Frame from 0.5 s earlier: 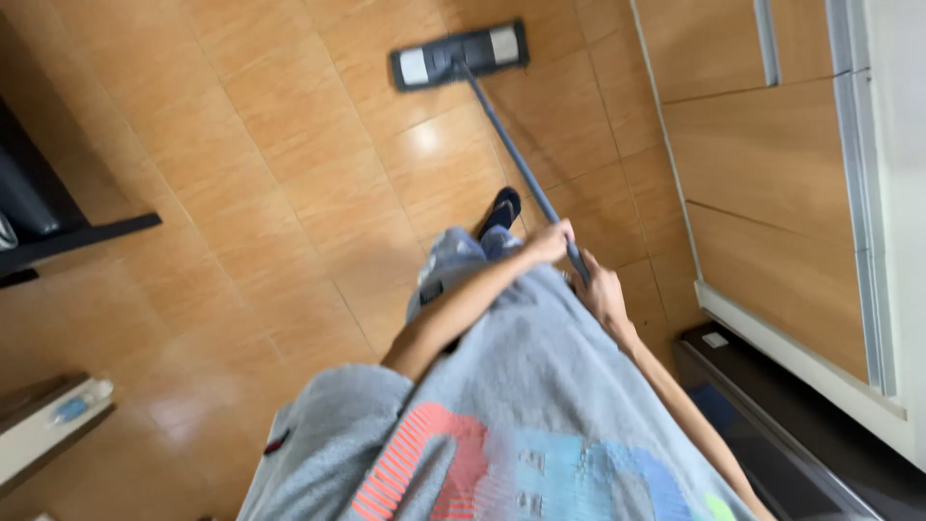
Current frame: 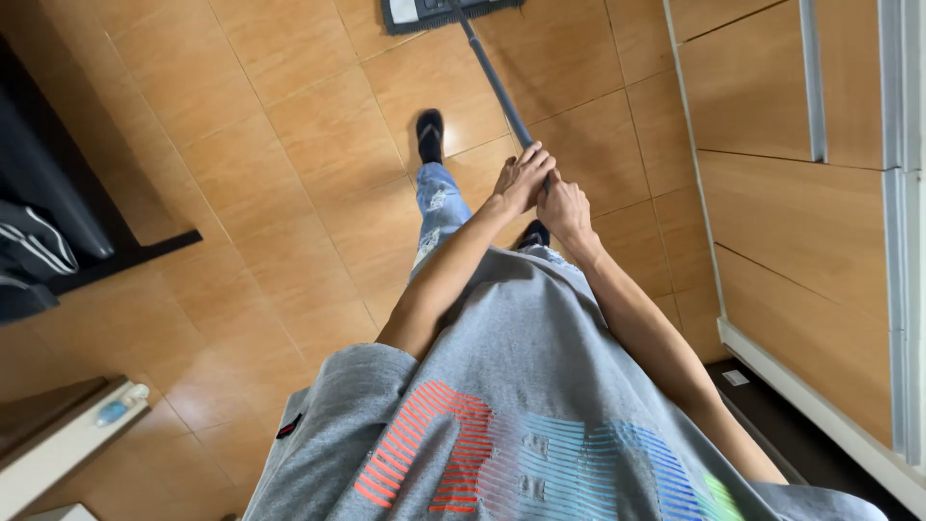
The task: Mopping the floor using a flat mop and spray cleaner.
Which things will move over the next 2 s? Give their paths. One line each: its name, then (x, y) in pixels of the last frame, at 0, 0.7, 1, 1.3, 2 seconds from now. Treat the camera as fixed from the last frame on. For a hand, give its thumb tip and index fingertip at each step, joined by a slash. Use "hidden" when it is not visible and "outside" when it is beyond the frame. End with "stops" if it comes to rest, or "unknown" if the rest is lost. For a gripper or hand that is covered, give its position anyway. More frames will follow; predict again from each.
grey flat mop with long handle: (489, 72) (505, 41) (513, 63) (525, 151) (565, 364)
left hand: (543, 184)/(552, 166) (530, 134)/(537, 106) (538, 152)/(550, 128) (549, 242)/(566, 223) (593, 494)/(604, 475)
right hand: (543, 193)/(551, 180) (539, 135)/(546, 122) (550, 161)/(557, 148) (568, 267)/(570, 254) outside

